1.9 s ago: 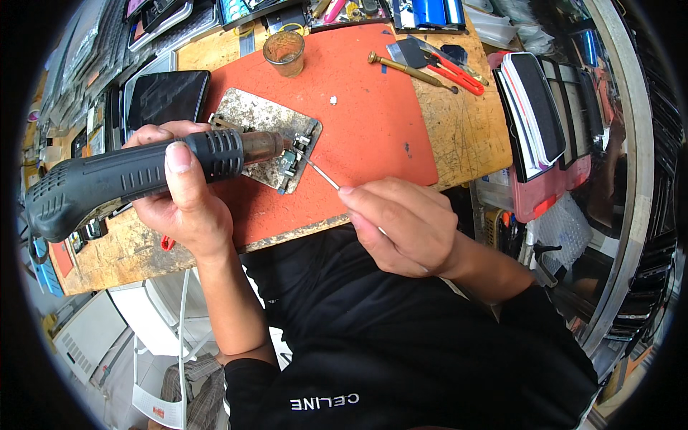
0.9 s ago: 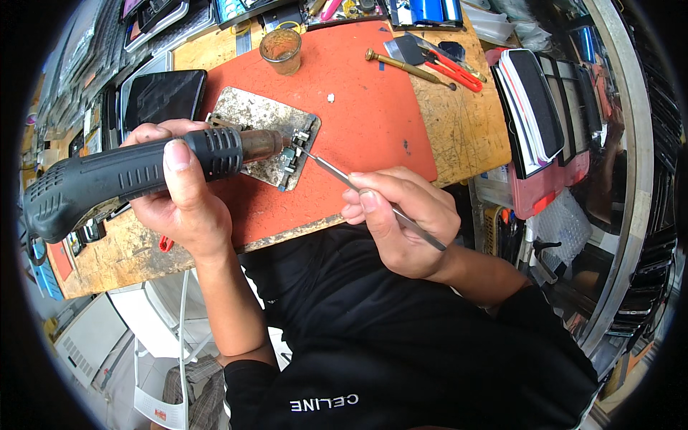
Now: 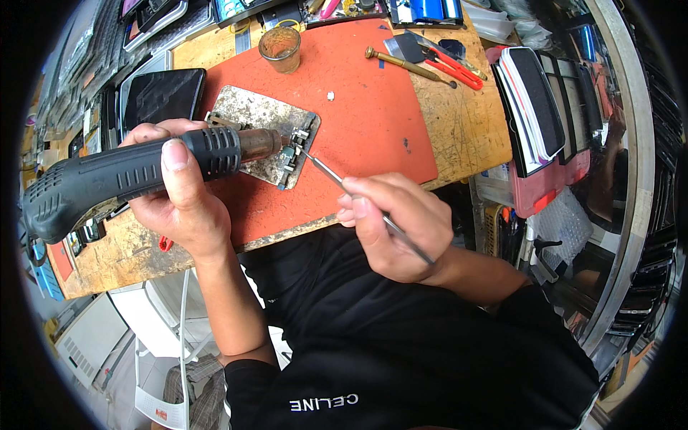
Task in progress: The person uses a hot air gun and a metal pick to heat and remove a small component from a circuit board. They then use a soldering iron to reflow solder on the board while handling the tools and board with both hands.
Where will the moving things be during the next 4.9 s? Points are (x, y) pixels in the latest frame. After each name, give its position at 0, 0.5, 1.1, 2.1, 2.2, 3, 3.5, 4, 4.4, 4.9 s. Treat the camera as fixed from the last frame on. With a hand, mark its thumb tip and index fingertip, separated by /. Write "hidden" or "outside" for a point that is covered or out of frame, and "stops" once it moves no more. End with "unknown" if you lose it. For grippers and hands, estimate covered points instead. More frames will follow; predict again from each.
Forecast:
black hot air gun: (144, 171) (142, 170) (142, 171) (64, 242) (50, 291) (68, 350) (68, 350) (71, 353) (71, 352) hidden
metal tweezers: (371, 207) (387, 176) (378, 199) (435, 185) (462, 167) (381, 180) (379, 178) (380, 179) (375, 177) (433, 118)
left hand: (172, 140)/(155, 124) (171, 141)/(154, 125) (170, 141)/(152, 125) (48, 266)/(54, 226) unknown
right hand: (354, 199)/(349, 178) (384, 163)/(357, 156) (361, 192)/(350, 172) (429, 185)/(427, 162) (453, 168)/(453, 146) (379, 196)/(366, 175) (379, 198)/(365, 176) (380, 198)/(367, 177) (378, 198)/(365, 177) (421, 146)/(430, 115)

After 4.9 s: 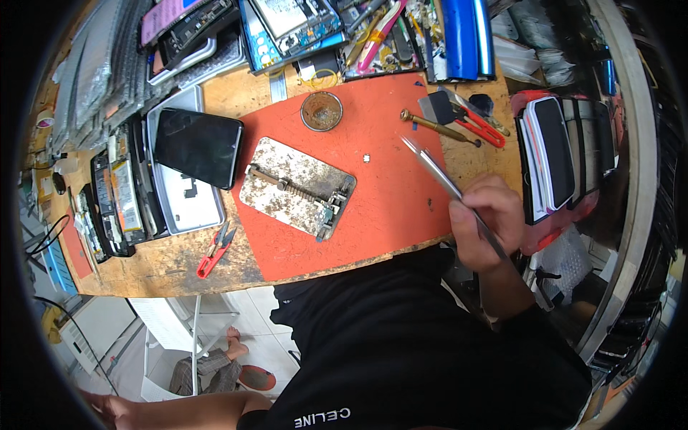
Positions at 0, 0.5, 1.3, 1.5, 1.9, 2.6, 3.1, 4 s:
metal tweezers: (457, 195) (391, 154) stops
right hand: (442, 207)/(454, 184) (469, 173)/(467, 164) (509, 157)/(508, 154) (509, 163)/(507, 162) (513, 165)/(510, 168) (504, 157)/(504, 153) (280, 350)/(256, 360) (465, 270)/(472, 239)

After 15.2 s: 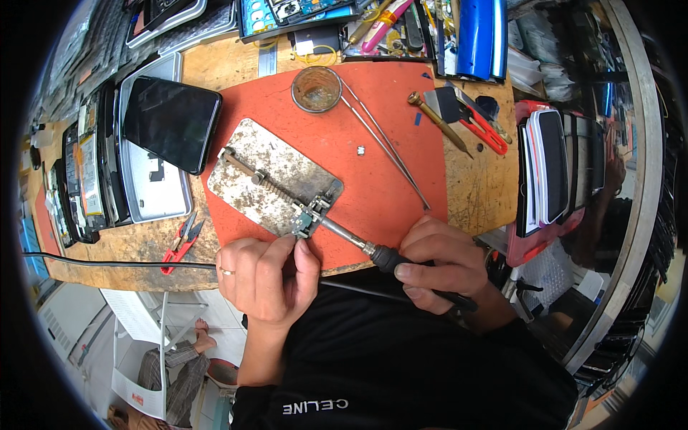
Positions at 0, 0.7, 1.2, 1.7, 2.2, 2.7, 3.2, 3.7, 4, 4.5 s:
metal tweezers: (386, 145) (386, 145) (386, 145) (386, 145) (386, 145) (386, 145) (386, 145) (386, 145) (418, 156) (424, 209)
black-handled soldering iron: (386, 258) (389, 254) (388, 255) (393, 255) (388, 259) (437, 255) (497, 161) (505, 152) stops
left hand: (296, 239)/(289, 237) (296, 239)/(288, 237) (296, 239)/(288, 236) (297, 239)/(289, 237) (296, 238)/(288, 236) (296, 236)/(289, 233) (283, 249)/(274, 237) (204, 209)/(200, 207) unknown
right hand: (403, 285)/(396, 271) (401, 282)/(397, 268) (402, 281)/(397, 268) (409, 284)/(405, 265) (405, 283)/(400, 271) (438, 273)/(446, 262) (506, 187)/(510, 151) (429, 170)/(443, 170) (423, 175)/(435, 175) (394, 187)/(407, 168)

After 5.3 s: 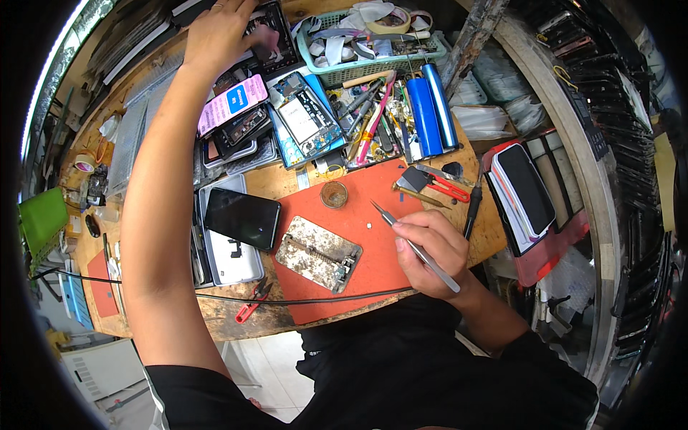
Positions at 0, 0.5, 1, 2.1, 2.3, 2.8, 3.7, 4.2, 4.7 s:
metal tweezers: (415, 246) (419, 243) (417, 210) (377, 186) (372, 184) (375, 184) (382, 276) (391, 290) (391, 290)
left hand: (243, 22)/(248, 2) (243, 21)/(248, 2) (212, 28)/(223, 4) (309, 314)/(305, 308) (308, 315)/(304, 308) (308, 316)/(303, 309) (305, 310)/(301, 303) (303, 304)/(298, 295) (302, 303)/(297, 293)
right hand: (400, 238)/(398, 225) (401, 234)/(399, 221) (398, 202)/(394, 186) (353, 197)/(353, 190) (349, 195)/(349, 190) (351, 192)/(354, 193) (390, 293)/(389, 283) (391, 297)/(390, 295) (394, 301)/(391, 292)

